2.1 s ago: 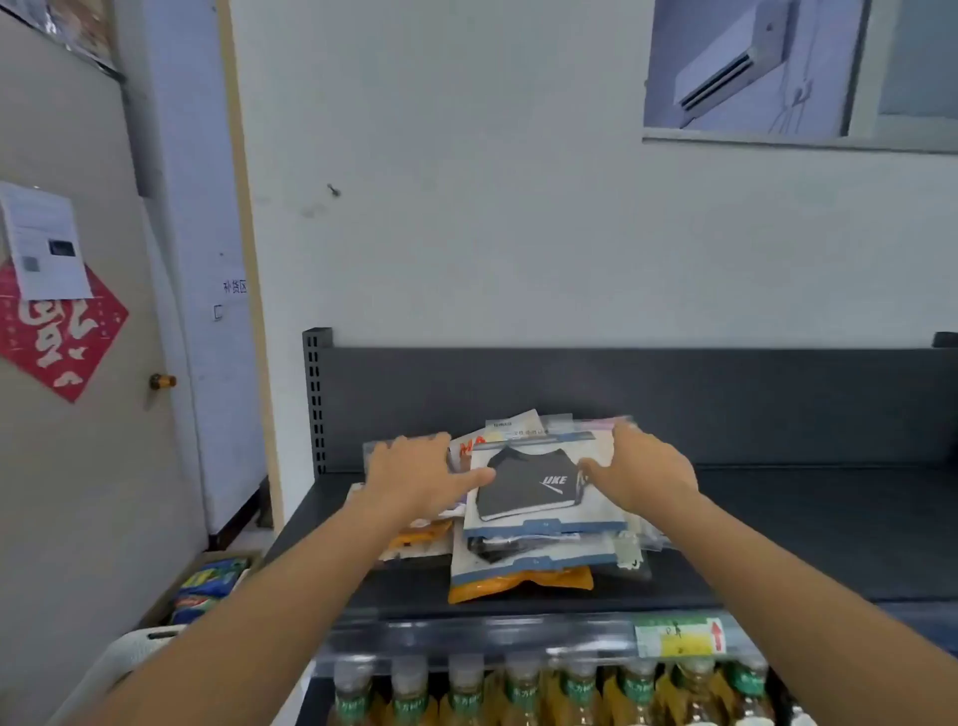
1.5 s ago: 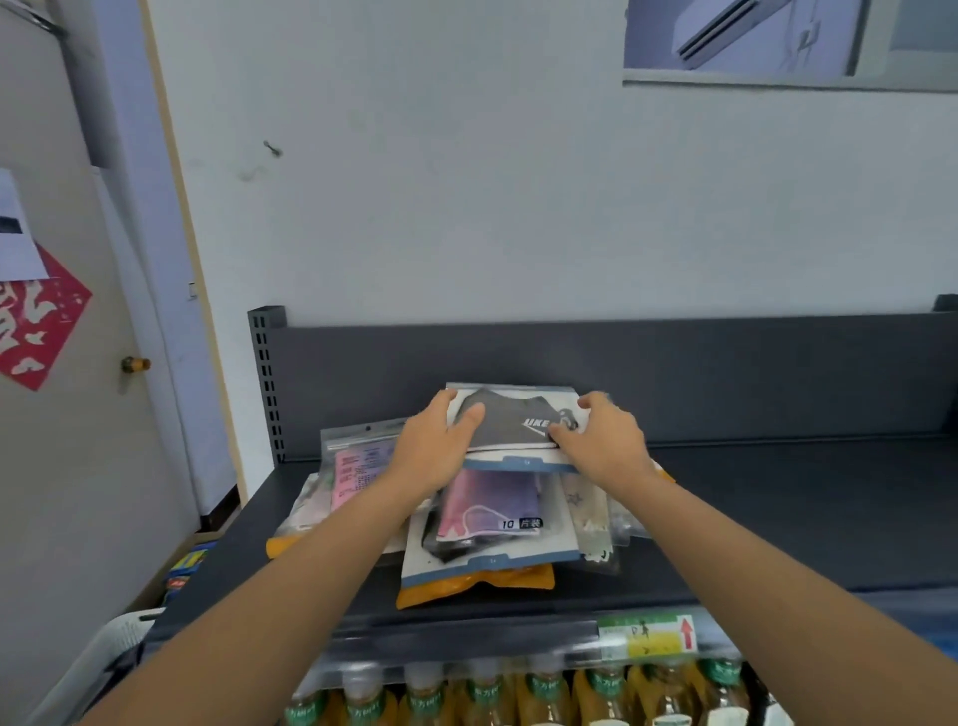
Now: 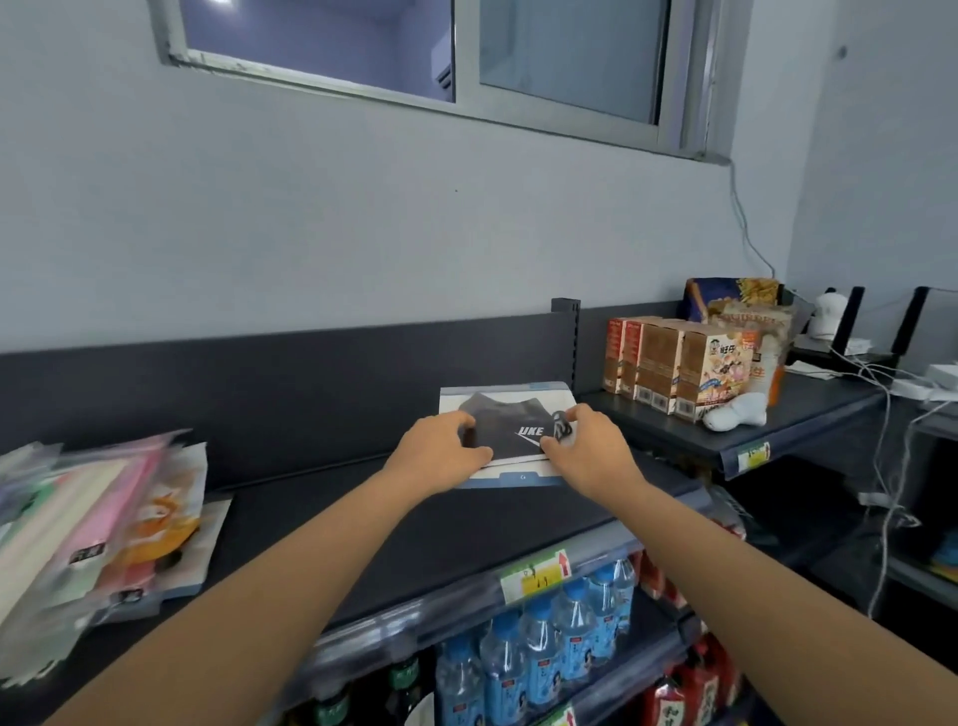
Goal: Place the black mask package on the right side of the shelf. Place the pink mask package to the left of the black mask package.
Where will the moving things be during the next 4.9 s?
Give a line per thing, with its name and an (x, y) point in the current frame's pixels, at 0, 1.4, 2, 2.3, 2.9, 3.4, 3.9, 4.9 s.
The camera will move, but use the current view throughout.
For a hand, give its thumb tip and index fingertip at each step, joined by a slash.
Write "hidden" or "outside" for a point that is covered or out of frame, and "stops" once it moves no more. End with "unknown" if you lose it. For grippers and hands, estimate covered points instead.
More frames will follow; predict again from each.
black UKE mask package: (509, 433) (562, 454) stops
pink-purple gradient mask package: outside outside outside outside outside (184, 478) (438, 477) (482, 482)
left hand: (491, 447)/(476, 418) (414, 428)/(366, 397) outside outside outside (105, 475)/(121, 417) (420, 472)/(408, 456) (475, 457)/(452, 458)
right hand: (543, 435)/(563, 419) (436, 443)/(447, 414) outside/(60, 467) outside/(10, 524) outside/(30, 432) (164, 443)/(246, 418) (445, 468)/(466, 447) (510, 456)/(521, 448)

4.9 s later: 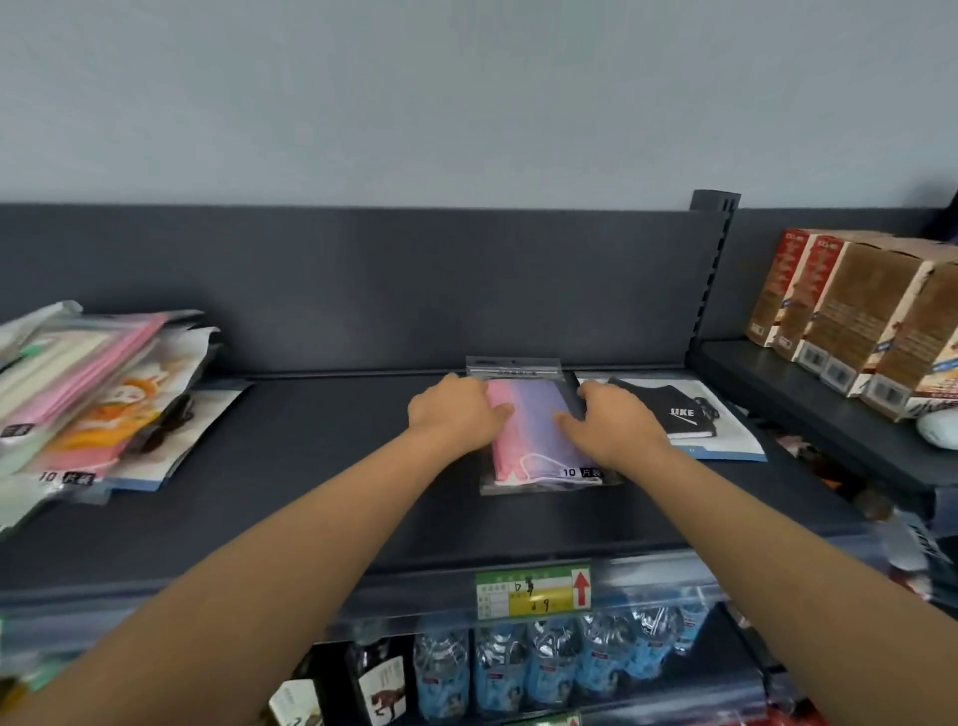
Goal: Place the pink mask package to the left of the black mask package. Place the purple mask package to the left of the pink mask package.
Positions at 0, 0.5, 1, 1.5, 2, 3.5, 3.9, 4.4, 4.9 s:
pink-purple gradient mask package: (531, 428) (550, 425) stops
purple-pink mask package with barcode: outside outside outside outside outside (488, 359) (541, 385) (535, 369) (538, 418)
left hand: (509, 401)/(486, 394) (82, 351)/(53, 325) outside outside outside (515, 287)/(524, 341) (496, 359)/(513, 351) (536, 332)/(523, 320) (529, 421)/(506, 381)
right hand: (560, 410)/(583, 400) (177, 353)/(243, 340) outside outside outside (532, 290)/(535, 279) (560, 346)/(578, 354) (533, 315)/(538, 360) (569, 389)/(569, 391)

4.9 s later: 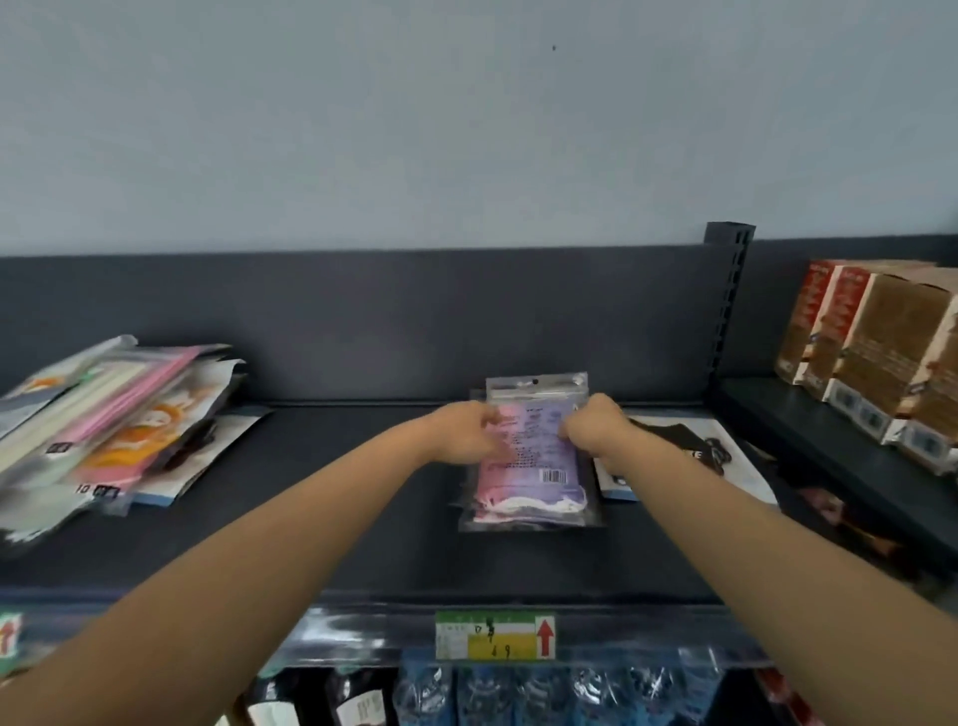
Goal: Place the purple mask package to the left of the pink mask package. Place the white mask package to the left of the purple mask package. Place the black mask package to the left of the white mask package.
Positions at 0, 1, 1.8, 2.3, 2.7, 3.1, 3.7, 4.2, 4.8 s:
white face mask package with green label: outside outside outside outside outside (205, 400) (399, 470) stops
left hand: (515, 457)/(501, 415) outside outside outside outside (112, 415)/(127, 400) (364, 478)/(352, 463) (217, 379)/(219, 341) outside
right hand: (565, 425)/(568, 427) outside outside outside outside (183, 385)/(253, 357) (405, 457)/(429, 452) (269, 389)/(285, 375) outside

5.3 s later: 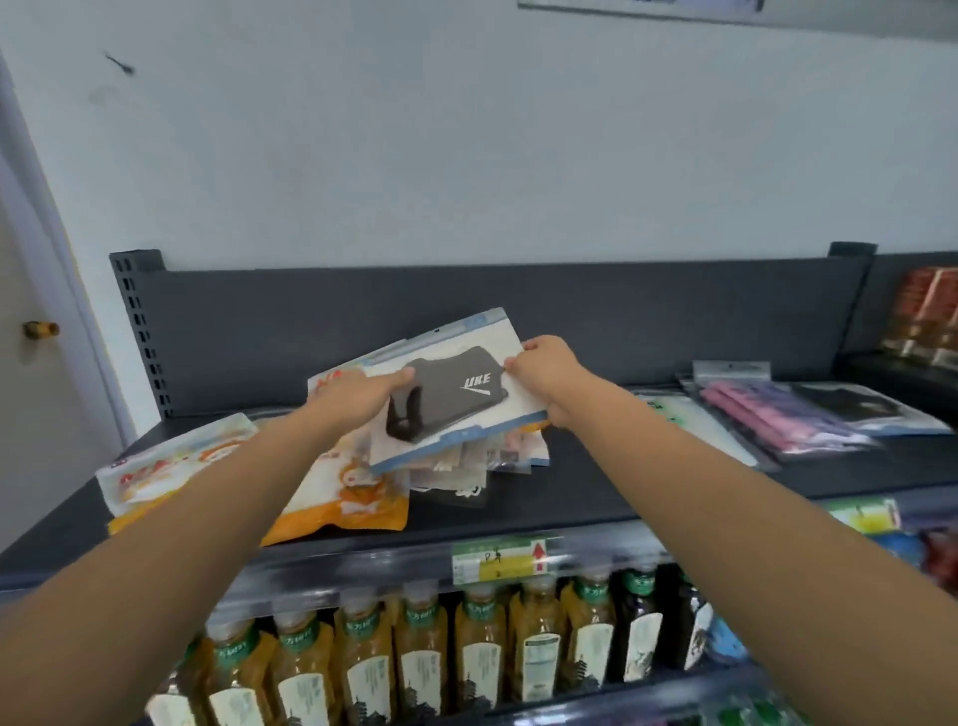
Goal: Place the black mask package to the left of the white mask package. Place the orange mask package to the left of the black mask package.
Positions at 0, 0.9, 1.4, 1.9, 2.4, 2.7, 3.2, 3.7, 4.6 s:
black UKE mask package: (446, 392) (892, 392) (854, 393) (849, 400) stops
orange and white cartoon mask package: (177, 469) (177, 469) (177, 469) (177, 469) (177, 469) (177, 469) (201, 465) (187, 459) (575, 371)
left hand: (420, 356)/(379, 375) (873, 381)/(845, 385) (851, 383)/(805, 382) (824, 364)/(783, 363) (628, 392)/(566, 381) (362, 482)/(266, 480) (127, 475)/(37, 505) (151, 438)/(124, 451) (573, 369)/(530, 343)
right hand: (513, 368)/(502, 371) (929, 390)/(956, 399) (885, 384)/(902, 381) (828, 348)/(815, 333) (655, 343)/(635, 329) (454, 401)/(443, 386) (272, 429)/(288, 432) (220, 417)/(226, 425) (623, 361)/(629, 364)

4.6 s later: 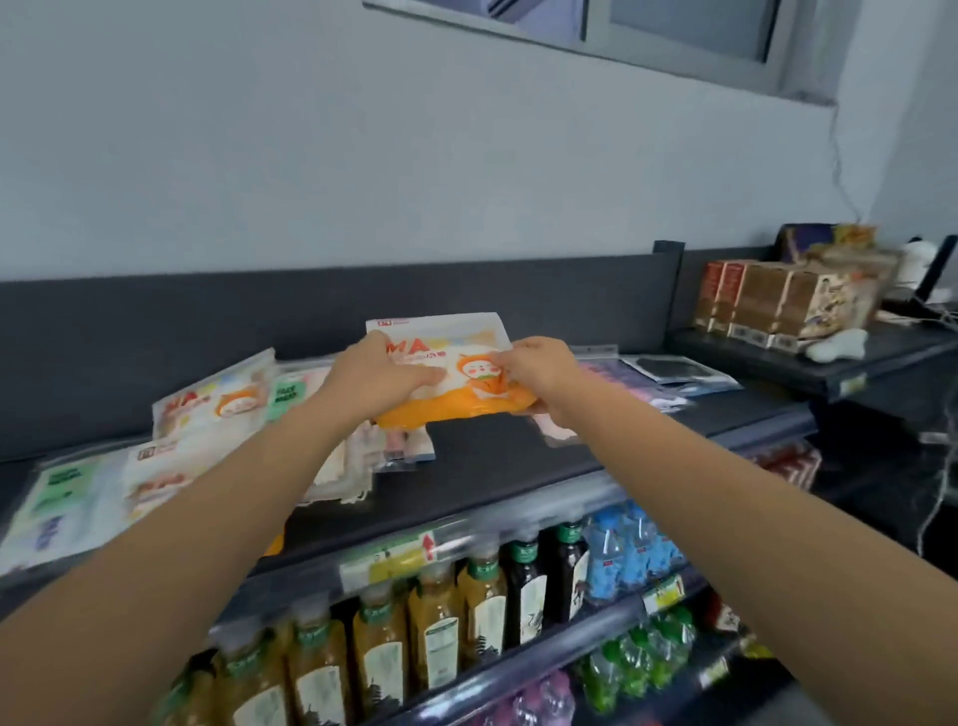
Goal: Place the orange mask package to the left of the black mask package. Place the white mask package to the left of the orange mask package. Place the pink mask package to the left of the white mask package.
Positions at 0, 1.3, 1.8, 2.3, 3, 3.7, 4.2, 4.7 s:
orange and white cartoon mask package: (446, 368) (471, 419) stops
cream face mask package with green label: (299, 397) (289, 447) (391, 386) (579, 375) (578, 407) stops
blue-pink gradient mask package: (368, 377) (368, 377) (368, 377) (368, 377) (368, 377) (365, 377) (584, 340) (617, 386)
left hand: (445, 366)/(404, 344) (285, 415)/(247, 419) (403, 360)/(385, 355) (578, 385)/(566, 361) (503, 339)/(454, 307) (351, 343)/(302, 342) (593, 344)/(560, 340) (635, 369)/(601, 365)
right hand: (490, 354)/(496, 356) (315, 400)/(337, 396) (415, 351)/(438, 333) (583, 363)/(589, 342) (491, 341)/(490, 338) (385, 357)/(401, 357) (615, 326)/(625, 324) (647, 360)/(648, 353)

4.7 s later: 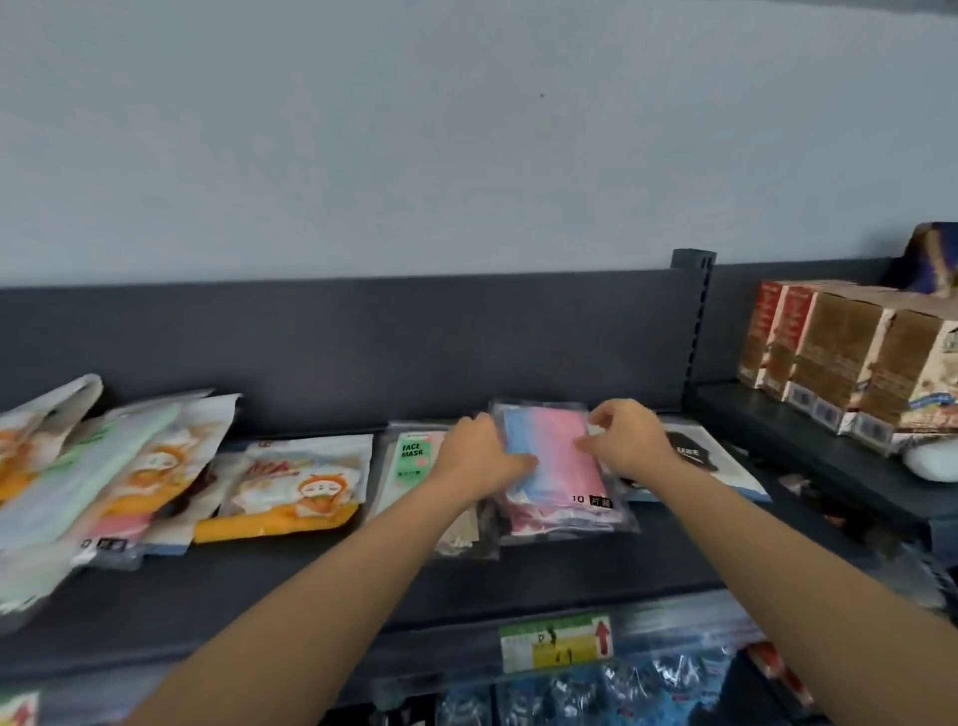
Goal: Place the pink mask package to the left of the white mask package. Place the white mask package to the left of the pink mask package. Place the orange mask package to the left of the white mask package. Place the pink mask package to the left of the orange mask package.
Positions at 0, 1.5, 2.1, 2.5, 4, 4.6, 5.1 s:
pale white-green face mask package: (82, 472) (372, 397) (438, 471) stops
orange and white cartoon mask package: (168, 457) (168, 457) (168, 457) (122, 467) (288, 473) stops
green-pink gradient mask package: (112, 539) (112, 539) (112, 539) (112, 539) (251, 480) (442, 385) (540, 383)
left hand: (534, 454)/(495, 438) (307, 428)/(304, 411) (241, 408)/(215, 386) (47, 468)/(20, 471) (119, 468)/(96, 442) (331, 384)/(319, 387) (529, 377)/(482, 344)
right hand: (578, 437)/(592, 424) (399, 391)/(398, 392) (291, 404)/(299, 414) (155, 434)/(188, 444) (131, 468)/(164, 467) (377, 383)/(375, 384) (564, 369)/(574, 367)

